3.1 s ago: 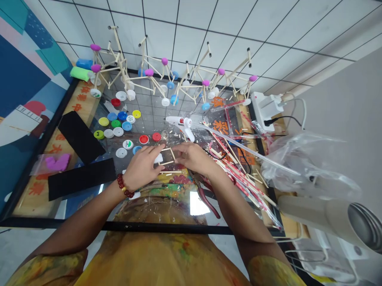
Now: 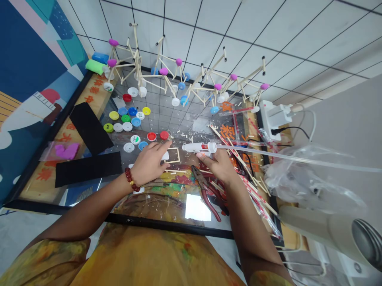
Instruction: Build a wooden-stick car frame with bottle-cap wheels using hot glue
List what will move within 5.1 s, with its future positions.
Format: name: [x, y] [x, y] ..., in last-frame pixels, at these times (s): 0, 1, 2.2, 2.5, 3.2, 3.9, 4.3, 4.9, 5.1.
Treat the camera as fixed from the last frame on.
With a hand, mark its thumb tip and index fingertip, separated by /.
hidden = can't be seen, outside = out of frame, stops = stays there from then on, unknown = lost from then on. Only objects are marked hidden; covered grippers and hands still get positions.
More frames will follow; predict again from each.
white hot glue gun: [201, 148] [206, 149] [204, 161] stops
right hand: [197, 154]/[194, 153] [202, 155]/[198, 152] [201, 167]/[196, 164] stops

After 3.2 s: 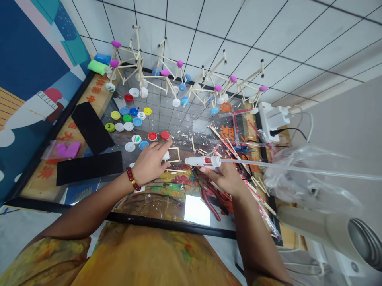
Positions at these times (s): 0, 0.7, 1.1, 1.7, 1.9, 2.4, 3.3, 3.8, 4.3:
white hot glue gun: [204, 161] [202, 161] [204, 163] [201, 162] [202, 161] [203, 163] [214, 151] [208, 129] [205, 125]
right hand: [201, 168]/[197, 165] [200, 167]/[196, 165] [200, 169]/[198, 167] [198, 168]/[195, 167] [199, 167]/[196, 166] [200, 169]/[197, 167] [207, 156]/[205, 153] [202, 136]/[202, 132] [199, 137]/[202, 134]

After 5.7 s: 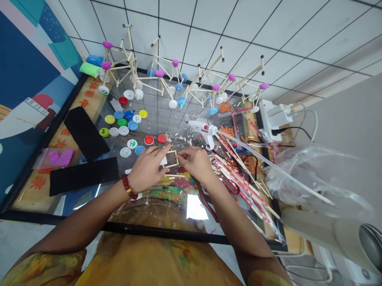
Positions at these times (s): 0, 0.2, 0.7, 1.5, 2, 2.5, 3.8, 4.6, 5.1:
left hand: [166, 167]/[170, 146] [166, 167]/[170, 146] [167, 167]/[171, 146] [167, 167]/[171, 146] [166, 168]/[171, 144] [163, 157]/[161, 135] [153, 156]/[163, 150] [153, 153]/[161, 147] [153, 153]/[161, 147]
right hand: [179, 156]/[177, 158] [178, 156]/[176, 158] [178, 155]/[175, 158] [179, 156]/[175, 157] [197, 157]/[193, 159] [214, 160]/[212, 168] [215, 163]/[216, 165] [215, 163]/[216, 166] [215, 165]/[217, 169]

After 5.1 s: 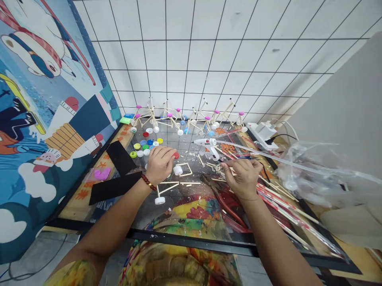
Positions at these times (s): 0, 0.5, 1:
left hand: [174, 157]/[179, 152] [122, 150]/[119, 151] [124, 154]/[114, 154]

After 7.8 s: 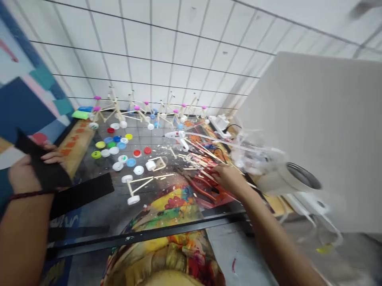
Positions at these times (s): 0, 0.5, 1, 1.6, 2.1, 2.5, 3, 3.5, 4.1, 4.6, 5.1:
black rectangular sheet: hidden [38, 161] [44, 162] [96, 169] [150, 258] [162, 262] [165, 250] [167, 251] [159, 220] [162, 274] [156, 252]
red-handled scissors: [210, 168] [217, 163] [229, 167] [218, 185] [202, 207] [203, 208] [201, 201] [206, 197] [210, 199] [203, 211] [205, 201]
right hand: [215, 173]/[213, 175] [219, 166]/[217, 160] [213, 177]/[216, 171] [200, 193]/[206, 184] [185, 213]/[190, 209] [185, 214]/[193, 207] [187, 206]/[192, 201] [191, 205]/[195, 198] [193, 201]/[198, 198] [188, 230]/[191, 216] [192, 215]/[196, 200]

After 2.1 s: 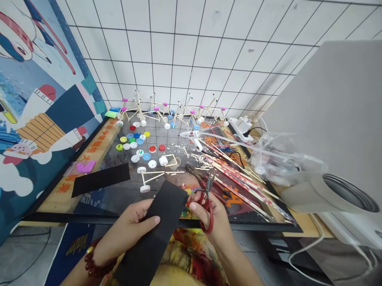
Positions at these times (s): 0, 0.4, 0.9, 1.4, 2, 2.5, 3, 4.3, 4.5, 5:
black rectangular sheet: [153, 235] [164, 243] [168, 235] [169, 235] [165, 206] [162, 250] [159, 231] [165, 247] [164, 247] [163, 242]
red-handled scissors: [207, 202] [209, 204] [208, 199] [212, 195] [215, 195] [207, 205] [210, 197] [204, 221] [203, 220] [204, 217]
left hand: [166, 219]/[171, 204] [181, 225]/[185, 210] [185, 205]/[187, 199] [184, 203]/[186, 200] [166, 188]/[169, 186] [94, 184]/[144, 188] [183, 196]/[185, 198] [195, 210]/[202, 212] [196, 209]/[199, 216] [196, 204]/[186, 216]
right hand: [189, 204]/[194, 203] [190, 206]/[199, 203] [192, 200]/[199, 197] [196, 199]/[201, 195] [198, 194]/[204, 194] [189, 219]/[195, 208] [196, 208]/[202, 196] [192, 237]/[207, 224] [192, 237]/[207, 225] [194, 225]/[209, 227]

